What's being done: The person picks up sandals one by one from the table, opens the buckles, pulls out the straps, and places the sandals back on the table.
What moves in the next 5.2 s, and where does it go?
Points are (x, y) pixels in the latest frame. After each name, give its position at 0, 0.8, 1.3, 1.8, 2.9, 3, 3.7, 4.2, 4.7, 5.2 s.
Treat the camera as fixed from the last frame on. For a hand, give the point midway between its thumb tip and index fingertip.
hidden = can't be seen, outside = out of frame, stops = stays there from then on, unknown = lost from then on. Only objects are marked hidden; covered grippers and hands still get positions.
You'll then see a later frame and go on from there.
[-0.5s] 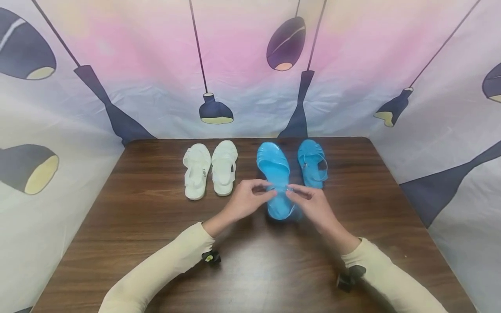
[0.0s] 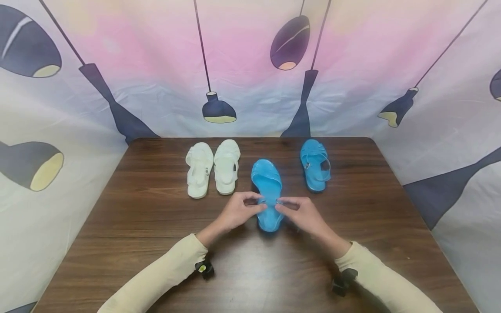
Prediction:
left hand: (260, 202) (255, 212) (258, 203) (268, 208) (269, 214) stops
right hand: (270, 204) (265, 212) (270, 212) (273, 216) stops

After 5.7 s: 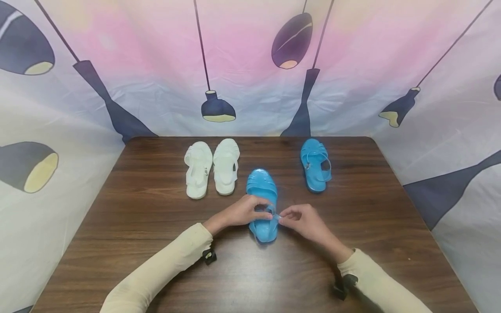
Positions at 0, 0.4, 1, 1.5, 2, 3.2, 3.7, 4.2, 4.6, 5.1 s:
right hand: (272, 219) (272, 219) (269, 217) (272, 218) (270, 217) (270, 218) (271, 214) (269, 207) stops

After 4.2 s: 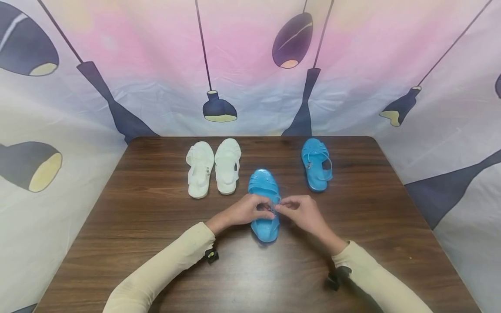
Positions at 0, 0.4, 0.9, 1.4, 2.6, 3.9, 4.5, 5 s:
left hand: (268, 216) (267, 217) (266, 218) (269, 215) (258, 211) stops
right hand: (270, 206) (271, 205) (272, 205) (278, 200) (277, 210) (265, 212) stops

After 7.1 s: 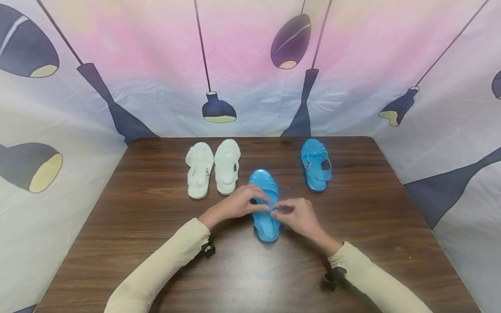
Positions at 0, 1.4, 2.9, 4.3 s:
left hand: (264, 207) (262, 208) (264, 196) (245, 203)

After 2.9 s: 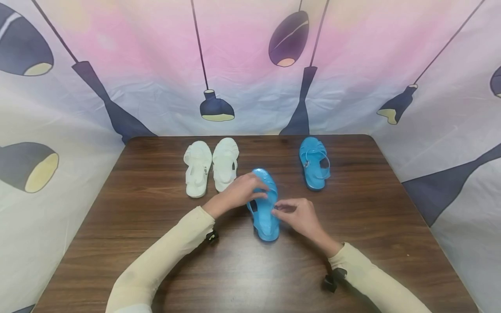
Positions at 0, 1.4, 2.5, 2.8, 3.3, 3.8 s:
blue plastic sandal: (265, 203) (264, 204) (266, 204) (267, 201) (278, 181) (286, 167)
left hand: (262, 195) (244, 202) (256, 216) (257, 211) (268, 190) (276, 172)
right hand: (267, 210) (268, 211) (267, 215) (270, 212) (281, 191) (287, 172)

